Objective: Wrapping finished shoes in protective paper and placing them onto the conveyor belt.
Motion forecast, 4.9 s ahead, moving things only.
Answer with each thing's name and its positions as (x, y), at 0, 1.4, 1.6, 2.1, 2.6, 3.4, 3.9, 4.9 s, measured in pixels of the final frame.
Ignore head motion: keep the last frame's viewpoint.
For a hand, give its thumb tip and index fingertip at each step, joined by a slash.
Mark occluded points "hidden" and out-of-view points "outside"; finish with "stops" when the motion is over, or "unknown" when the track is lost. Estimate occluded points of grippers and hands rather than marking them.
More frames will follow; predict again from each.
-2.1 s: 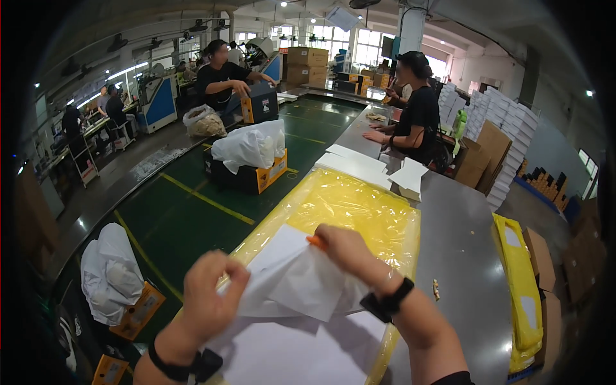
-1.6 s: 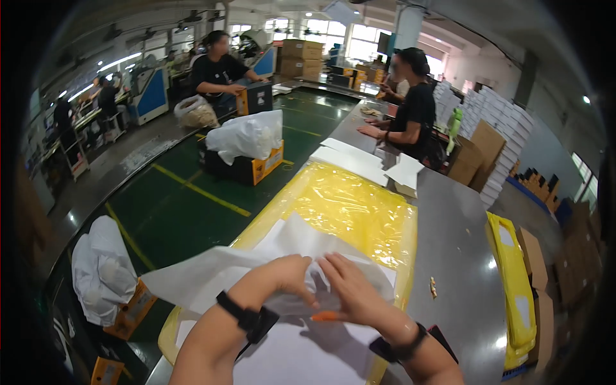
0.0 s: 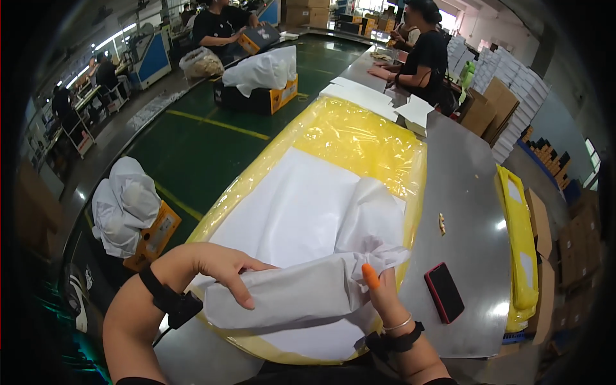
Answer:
shoe wrapped in white paper: (289, 292) (132, 209) (89, 249) (108, 252) stops
black and white sneaker: (77, 300) (77, 300) (77, 300) (78, 269) (60, 164) (295, 205) (303, 194) (269, 207)
white tissue paper sheet: (289, 217) (289, 217) (289, 217) (289, 217) (300, 247) (287, 205) (303, 194) (258, 204)
left hand: (252, 308)/(281, 281) (124, 229)/(125, 205) (75, 237)/(87, 234) (95, 291)/(86, 287) (66, 224)/(61, 222) (315, 258)/(332, 218) (221, 211)/(233, 174) (241, 233)/(207, 220)
right hand: (357, 268)/(368, 243) (327, 282)/(319, 272) (316, 287)/(309, 278) (320, 301)/(318, 288) (327, 308)/(335, 304) (338, 135)/(340, 133) (310, 194)/(317, 162) (317, 231)/(310, 194)

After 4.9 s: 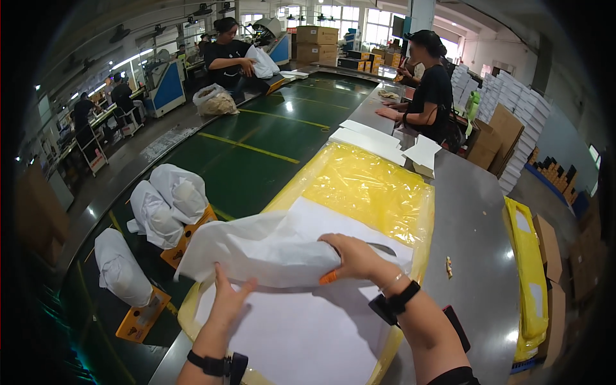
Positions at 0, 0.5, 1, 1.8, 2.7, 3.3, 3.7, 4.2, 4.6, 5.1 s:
black and white sneaker: (279, 258) (293, 276) (308, 300) (303, 293) (109, 282) (130, 255) stops
white tissue paper sheet: (269, 252) (296, 278) (308, 298) (305, 293) (113, 280) (130, 255) stops
left hand: (251, 280)/(219, 263) (296, 255)/(283, 261) (265, 310)/(279, 284) (289, 325)/(301, 258) (108, 259)/(123, 266) (195, 346)/(178, 334) (205, 342)/(185, 326) (195, 331)/(179, 317) (219, 372)/(194, 362) (222, 378)/(197, 367)
right hand: (326, 283)/(320, 246) (306, 272)/(316, 246) (396, 284)/(368, 282) (315, 247)/(324, 251) (322, 339)/(317, 328) (330, 364)/(336, 342) (342, 362)/(350, 341) (331, 358)/(339, 338) (322, 369)/(326, 348) (325, 372)/(323, 353)

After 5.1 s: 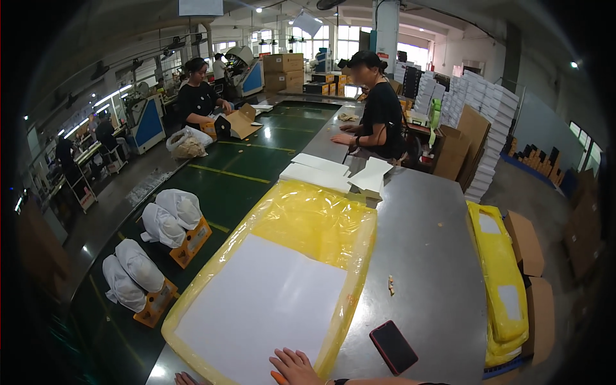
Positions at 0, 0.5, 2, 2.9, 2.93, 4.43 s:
left hand: (203, 382)/(183, 374) (203, 383)/(184, 374) outside outside outside unknown
right hand: (276, 373)/(275, 358) outside/(293, 378) outside outside outside unknown

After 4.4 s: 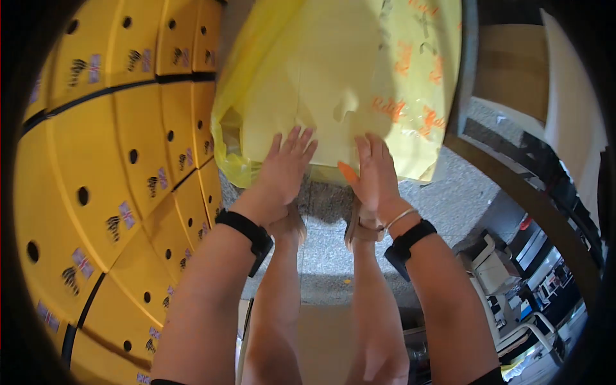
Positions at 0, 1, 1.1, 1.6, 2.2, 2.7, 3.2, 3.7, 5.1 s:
large yellow plastic bag: (337, 82) (311, 80) (310, 78) (318, 88) (338, 92) (348, 86) (360, 89) (360, 89) (369, 90)
stack of white paper sheets: hidden hidden hidden (291, 107) (291, 107) (291, 107) (338, 106) (324, 104) (303, 101)
left hand: (296, 175)/(308, 142) (235, 149)/(236, 144) (231, 145)/(240, 143) (332, 243)/(343, 227) (276, 162)/(278, 136) (241, 183)/(230, 174) (255, 146)/(246, 137) (270, 141)/(260, 134) (289, 156)/(268, 141)
right hand: (345, 165)/(360, 139) (315, 149)/(312, 111) (298, 155)/(295, 109) (357, 142)/(350, 104) (327, 157)/(305, 144) (438, 168)/(440, 162) (426, 153)/(435, 145) (397, 162)/(405, 155) (318, 132)/(322, 121)

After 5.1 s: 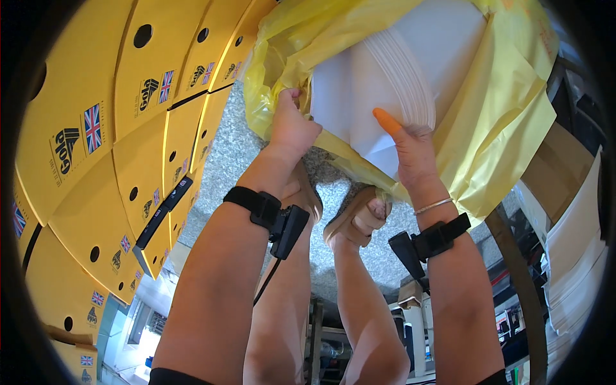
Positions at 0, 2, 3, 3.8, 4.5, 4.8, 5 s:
large yellow plastic bag: (414, 96) (397, 89) (385, 83) (475, 141) (531, 134) (526, 126) (470, 141)
stack of white paper sheets: (399, 82) (378, 77) (431, 75) (412, 124) (463, 122) (459, 117) (456, 122)
left hand: (318, 122)/(301, 95) (317, 128)/(317, 111) (397, 188)/(389, 134) (399, 151)/(392, 144) (418, 173)/(398, 142) (410, 173)/(393, 145) (404, 169)/(387, 141)
right hand: (376, 118)/(380, 107) (357, 97)/(369, 88) (424, 91)/(421, 84) (463, 195)/(466, 174) (495, 168)/(502, 159) (482, 179)/(473, 172) (491, 171)/(482, 162)

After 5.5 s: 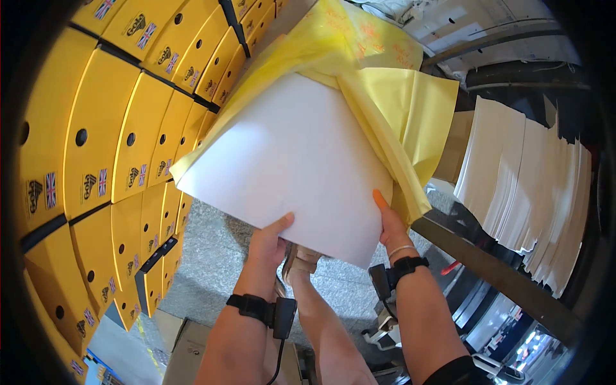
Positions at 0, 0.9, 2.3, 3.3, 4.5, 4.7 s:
stack of white paper sheets: (294, 164) (285, 259) outside hidden outside outside
left hand: (292, 215)/(282, 201) (245, 315)/(247, 309) unknown
right hand: (375, 191)/(367, 193) (326, 292)/(325, 287) outside/(382, 379) unknown

